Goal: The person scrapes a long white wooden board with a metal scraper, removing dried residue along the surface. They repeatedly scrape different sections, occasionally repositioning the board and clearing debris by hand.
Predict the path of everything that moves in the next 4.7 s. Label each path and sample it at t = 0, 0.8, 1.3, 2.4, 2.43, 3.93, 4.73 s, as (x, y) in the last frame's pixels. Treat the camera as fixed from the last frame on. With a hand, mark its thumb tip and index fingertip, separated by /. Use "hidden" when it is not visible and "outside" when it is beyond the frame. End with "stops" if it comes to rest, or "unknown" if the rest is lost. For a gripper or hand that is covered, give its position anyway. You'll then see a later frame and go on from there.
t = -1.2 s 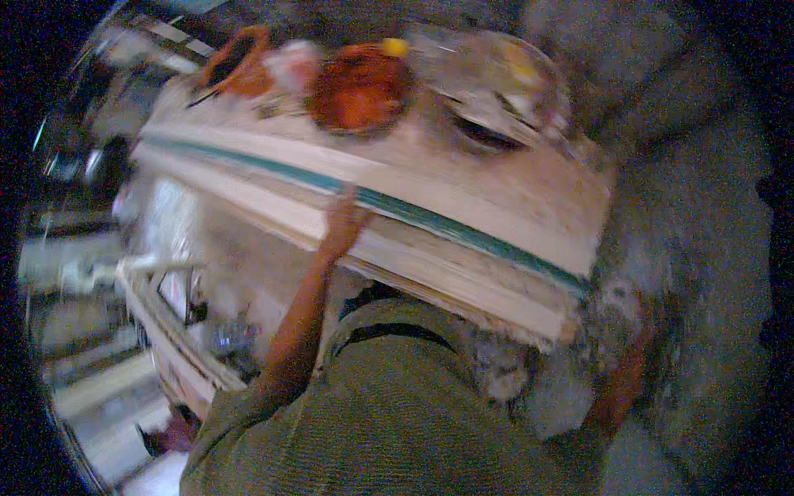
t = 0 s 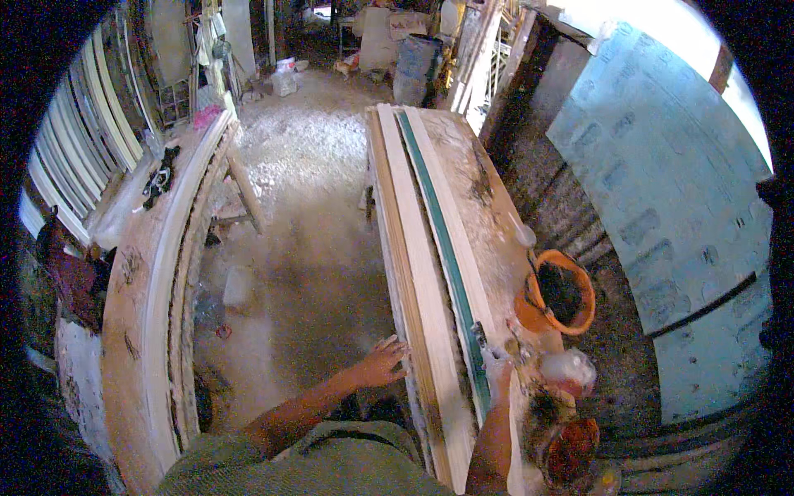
metal scraper: (481, 339) (424, 165) (400, 126) (418, 218) (421, 227) (463, 459) outside
left hand: (406, 375)/(408, 350) (381, 200)/(384, 186) (378, 150)/(382, 139) (364, 135)/(376, 125) (366, 135)/(377, 125) (443, 419)/(467, 415) outside/(486, 486)
right hand: (483, 353)/(485, 355) (424, 169)/(429, 172) (406, 123)/(411, 127) (405, 213)/(405, 216) (410, 223)/(411, 226) (451, 475)/(459, 474) outside

